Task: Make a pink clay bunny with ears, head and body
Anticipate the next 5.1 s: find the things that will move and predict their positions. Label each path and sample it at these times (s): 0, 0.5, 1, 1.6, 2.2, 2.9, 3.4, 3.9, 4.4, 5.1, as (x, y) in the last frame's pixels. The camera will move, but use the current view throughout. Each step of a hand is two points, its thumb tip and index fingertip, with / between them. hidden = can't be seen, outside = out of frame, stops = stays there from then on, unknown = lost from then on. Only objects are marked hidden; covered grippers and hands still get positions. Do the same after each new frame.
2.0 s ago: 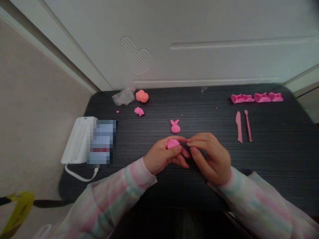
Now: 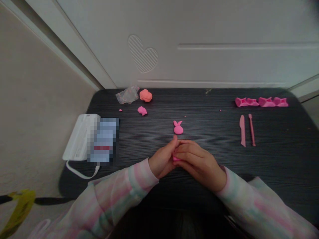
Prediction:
round piece of pink clay: (176, 158) (171, 160) (173, 158) (176, 157) (184, 152) (180, 150) (184, 150) (182, 152) (182, 149) (179, 149)
left hand: (177, 135)/(192, 143) (172, 132)/(171, 161) (179, 136)/(179, 154) (174, 134)/(183, 144) (193, 161)/(192, 142) (190, 154)/(187, 149) (190, 152)/(190, 147) (188, 151)/(185, 157) (187, 148)/(189, 154) (190, 156)/(187, 155)
right hand: (176, 162)/(173, 159) (179, 169)/(171, 162) (182, 166)/(175, 162) (175, 162)/(169, 150) (184, 154)/(178, 148) (180, 156)/(178, 146) (183, 156)/(185, 147) (180, 159)/(182, 146) (183, 157)/(181, 143) (182, 159)/(175, 146)

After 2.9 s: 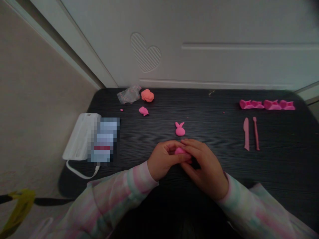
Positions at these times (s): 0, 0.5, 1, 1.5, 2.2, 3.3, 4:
left hand: (192, 158)/(189, 153) (192, 155)/(192, 150) (190, 154)/(187, 160) (189, 152)/(190, 157) (192, 160)/(189, 159) (191, 155)/(193, 154) (182, 143)/(184, 143)
right hand: (181, 159)/(179, 148) (184, 159)/(187, 150) (181, 162)/(184, 149) (185, 161)/(183, 147) (184, 162)/(177, 149) (184, 160)/(185, 143) (182, 161)/(184, 144)

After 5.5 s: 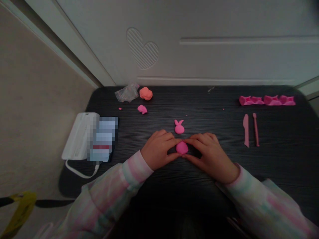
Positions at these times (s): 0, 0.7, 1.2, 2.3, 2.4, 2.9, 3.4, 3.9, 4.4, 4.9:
left hand: (182, 155)/(182, 142) (182, 151)/(179, 138) (182, 152)/(180, 139) (181, 152)/(179, 141) (181, 152)/(179, 141) (182, 153)/(180, 139) (184, 153)/(181, 143) (185, 161)/(190, 147) (189, 173)/(192, 146) (192, 173)/(199, 159)
right hand: (184, 155)/(183, 143) (184, 150)/(182, 138) (183, 151)/(182, 140) (185, 151)/(184, 141) (184, 151)/(185, 142) (186, 152)/(184, 142) (188, 151)/(185, 144) (194, 146)/(191, 143) (198, 141)/(195, 139) (202, 137)/(199, 133)

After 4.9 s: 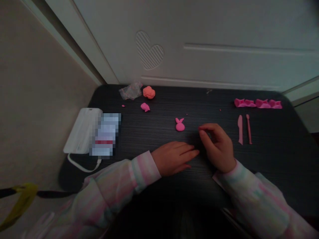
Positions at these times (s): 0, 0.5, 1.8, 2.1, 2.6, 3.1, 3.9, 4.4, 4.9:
left hand: (192, 167)/(198, 153) (163, 129)/(169, 125) (163, 129)/(167, 125) (163, 128)/(167, 124) (164, 129)/(168, 125) (165, 129)/(168, 124) (164, 128)/(167, 123) stops
right hand: (201, 133)/(199, 129) (179, 126)/(175, 118) (176, 124)/(177, 112) (176, 131)/(178, 118) (184, 125)/(185, 116) (173, 128)/(175, 116) (175, 122)/(179, 111) (174, 125)/(175, 114) (192, 124)/(186, 118)

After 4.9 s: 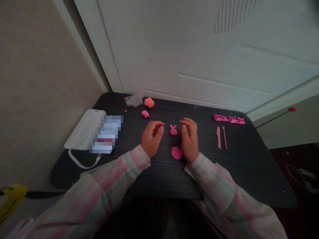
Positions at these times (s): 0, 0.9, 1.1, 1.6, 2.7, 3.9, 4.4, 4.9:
round piece of pink clay: (176, 153) (176, 153) (175, 141) (179, 138) (181, 142) (179, 140) stops
left hand: (163, 128)/(165, 126) (173, 151)/(174, 135) (172, 152)/(171, 137) (176, 146)/(175, 136) (178, 148)/(181, 145) (178, 144)/(179, 144) (178, 144)/(179, 142) (179, 146)/(180, 144)
right hand: (184, 127)/(180, 123) (188, 137)/(184, 137) (180, 144)/(178, 139) (180, 148)/(178, 136) (183, 148)/(182, 144) (180, 146)/(178, 145) stops

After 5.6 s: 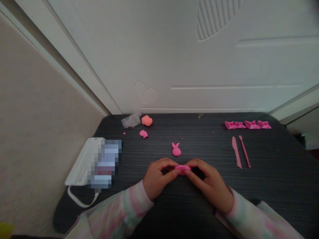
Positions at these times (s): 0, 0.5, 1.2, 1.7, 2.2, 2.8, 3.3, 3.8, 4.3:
left hand: (182, 171)/(183, 170) (182, 174)/(184, 171) (181, 172)/(182, 170) (182, 172)/(182, 170) (182, 174)/(182, 168) (183, 175)/(183, 172) (180, 170)/(175, 162) (176, 165)/(176, 159) (179, 170)/(178, 160)
right hand: (185, 172)/(184, 171) (185, 172)/(183, 171) (185, 174)/(182, 172) (183, 174)/(179, 172) (181, 176)/(182, 180) (184, 173)/(182, 175) (183, 179)/(181, 171) (184, 178)/(183, 174) (186, 177)/(185, 171)

